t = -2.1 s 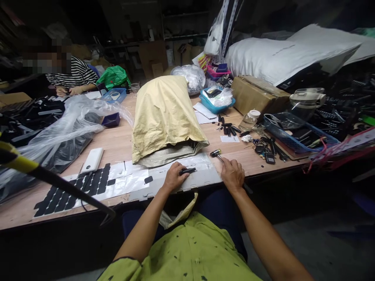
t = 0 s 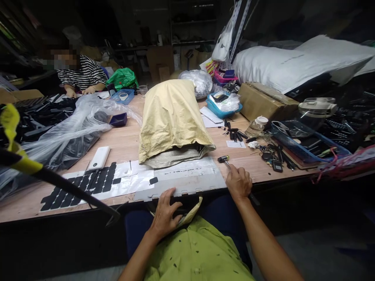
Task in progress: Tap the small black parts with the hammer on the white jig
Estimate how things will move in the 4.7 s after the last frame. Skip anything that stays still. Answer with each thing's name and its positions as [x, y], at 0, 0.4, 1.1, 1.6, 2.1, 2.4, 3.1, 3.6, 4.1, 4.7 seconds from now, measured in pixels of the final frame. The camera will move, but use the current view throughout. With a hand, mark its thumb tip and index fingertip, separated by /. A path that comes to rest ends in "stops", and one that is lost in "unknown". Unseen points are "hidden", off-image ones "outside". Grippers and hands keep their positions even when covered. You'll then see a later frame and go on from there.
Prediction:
small mallet hammer: [227, 165] [226, 165] [225, 165] [226, 166] [208, 173] [205, 175] [226, 163] [225, 164] stops
small black plastic part: hidden hidden [191, 158] [192, 172] [193, 172] [193, 173] [195, 174] hidden hidden hidden
left hand: [178, 214]/[181, 206] [191, 160]/[192, 158] [190, 161]/[190, 157] [191, 174]/[192, 171] [193, 175]/[194, 171] [193, 175]/[195, 172] [194, 178]/[195, 173] [176, 213]/[181, 206] [196, 149]/[197, 151] [192, 171]/[191, 169]
right hand: [231, 170]/[228, 166] [230, 171]/[227, 166] [227, 171]/[226, 165] [229, 171]/[225, 165] [212, 181]/[206, 173] [210, 181]/[203, 174] [230, 170]/[227, 165] [229, 170]/[225, 164] stops

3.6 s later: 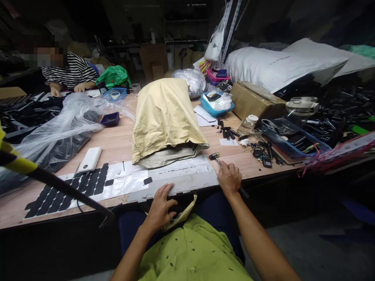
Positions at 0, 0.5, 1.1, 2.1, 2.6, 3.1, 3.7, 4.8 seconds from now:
small mallet hammer: [219, 162] [217, 162] [217, 163] [202, 174] [203, 172] [220, 163] [220, 163] [216, 163]
left hand: [172, 213]/[176, 206] [191, 148]/[191, 150] [187, 170]/[186, 168] [191, 173]/[192, 170] [191, 173]/[192, 171] [189, 169]/[191, 171] [175, 211]/[177, 207] [188, 170]/[188, 169]
right hand: [222, 168]/[219, 162] [222, 168]/[218, 163] [220, 169]/[218, 163] [208, 179]/[201, 172] [209, 178]/[202, 172] [224, 169]/[220, 163] [223, 169]/[220, 163] [220, 169]/[217, 163]

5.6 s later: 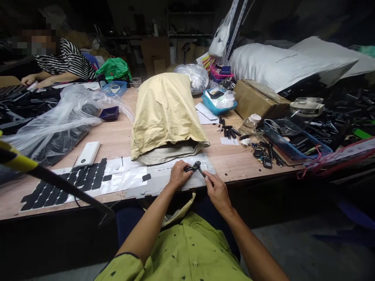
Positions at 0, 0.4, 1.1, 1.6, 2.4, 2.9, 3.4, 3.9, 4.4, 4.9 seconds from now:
small mallet hammer: [202, 173] [204, 173] [221, 162] [220, 161] [219, 162] [218, 162] [217, 162] [212, 166] [201, 173] [208, 168]
small black plastic part: [190, 169] [192, 169] [194, 168] [182, 167] hidden hidden hidden hidden hidden hidden
left hand: [190, 171]/[191, 168] [190, 172]/[192, 168] [192, 172]/[193, 168] [181, 166]/[184, 173] [190, 173]/[190, 177] [192, 146]/[192, 144] [186, 172]/[185, 170] [188, 171]/[189, 169] stops
right hand: [207, 177]/[200, 172] [208, 178]/[201, 172] [226, 168]/[221, 162] [224, 167]/[220, 162] [223, 168]/[220, 162] [221, 169]/[219, 163] [221, 168]/[218, 162] [216, 172]/[211, 166] [207, 178]/[200, 172] [214, 175]/[207, 168]

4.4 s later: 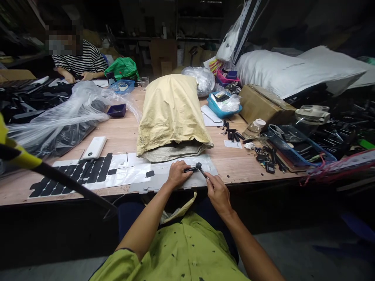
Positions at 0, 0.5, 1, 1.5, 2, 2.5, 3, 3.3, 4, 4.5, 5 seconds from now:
small mallet hammer: [203, 173] [210, 169] [223, 161] [223, 160] [222, 161] [222, 160] [222, 161] [218, 164] [202, 171] [221, 166] [220, 164]
small black plastic part: [190, 169] [192, 169] [192, 178] hidden hidden hidden hidden hidden hidden hidden hidden
small black plastic part: hidden hidden hidden hidden hidden [189, 167] [192, 169] [193, 169] [192, 169] [194, 168] [190, 186]
left hand: [191, 171]/[192, 169] [191, 171]/[192, 169] [191, 181]/[192, 178] [178, 186]/[180, 182] [174, 144]/[173, 147] [186, 172]/[186, 170] [190, 172]/[190, 168] [190, 172]/[191, 169] [191, 172]/[192, 170] [191, 172]/[192, 168] [188, 189]/[190, 186]
right hand: [208, 179]/[202, 172] [216, 176]/[209, 169] [226, 166]/[222, 160] [226, 166]/[223, 161] [225, 166]/[222, 161] [224, 166]/[222, 161] [224, 166]/[222, 161] [221, 170]/[215, 164] [207, 178]/[201, 171] [225, 173]/[220, 167] [223, 170]/[220, 164]

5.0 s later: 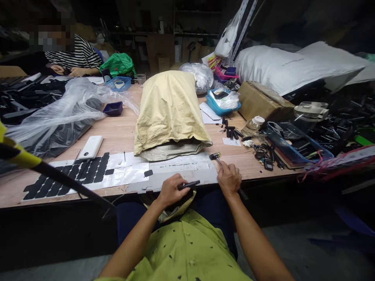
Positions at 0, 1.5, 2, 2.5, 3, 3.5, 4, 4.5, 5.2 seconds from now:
small mallet hammer: [219, 162] [217, 163] [216, 162] [217, 162] [202, 168] [198, 170] [219, 164] stops
small black plastic part: hidden hidden [190, 164] [188, 166] [189, 167] [189, 166] [190, 166] [186, 180] hidden
left hand: [187, 188]/[189, 185] [190, 145]/[191, 148] [191, 168]/[189, 166] [187, 169]/[188, 166] [187, 170]/[189, 166] [188, 169]/[189, 167] [187, 170]/[190, 167] [184, 184]/[186, 181] [178, 162]/[179, 161]
right hand: [222, 168]/[219, 162] [220, 169]/[217, 163] [219, 168]/[217, 162] [221, 168]/[217, 160] [206, 175]/[200, 167] [202, 176]/[195, 167] [222, 170]/[217, 164] stops

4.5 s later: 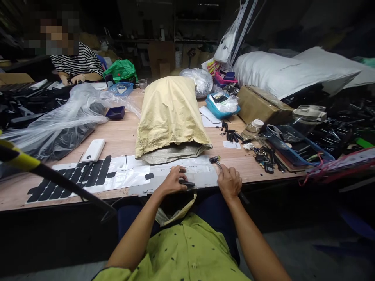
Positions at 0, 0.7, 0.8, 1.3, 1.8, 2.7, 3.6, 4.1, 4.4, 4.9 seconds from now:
small mallet hammer: [219, 165] [219, 165] [219, 165] [218, 166] [217, 166] [216, 164] [202, 174] [202, 174] [220, 167] [220, 165]
small black plastic part: hidden hidden hidden hidden hidden [189, 169] [190, 169] [192, 169] [194, 169] [190, 185]
left hand: [185, 187]/[187, 184] [179, 165]/[180, 164] [178, 156]/[180, 153] [184, 140]/[182, 141] [182, 147]/[180, 145] [187, 172]/[188, 168] [190, 172]/[192, 169] [191, 172]/[193, 169] [191, 173]/[192, 169] [187, 189]/[189, 185]
right hand: [222, 171]/[219, 166] [222, 172]/[219, 166] [222, 172]/[219, 166] [222, 172]/[218, 167] [221, 172]/[218, 166] [220, 171]/[218, 164] [207, 178]/[201, 172] [206, 179]/[199, 174] [224, 172]/[220, 167] [223, 171]/[220, 166]

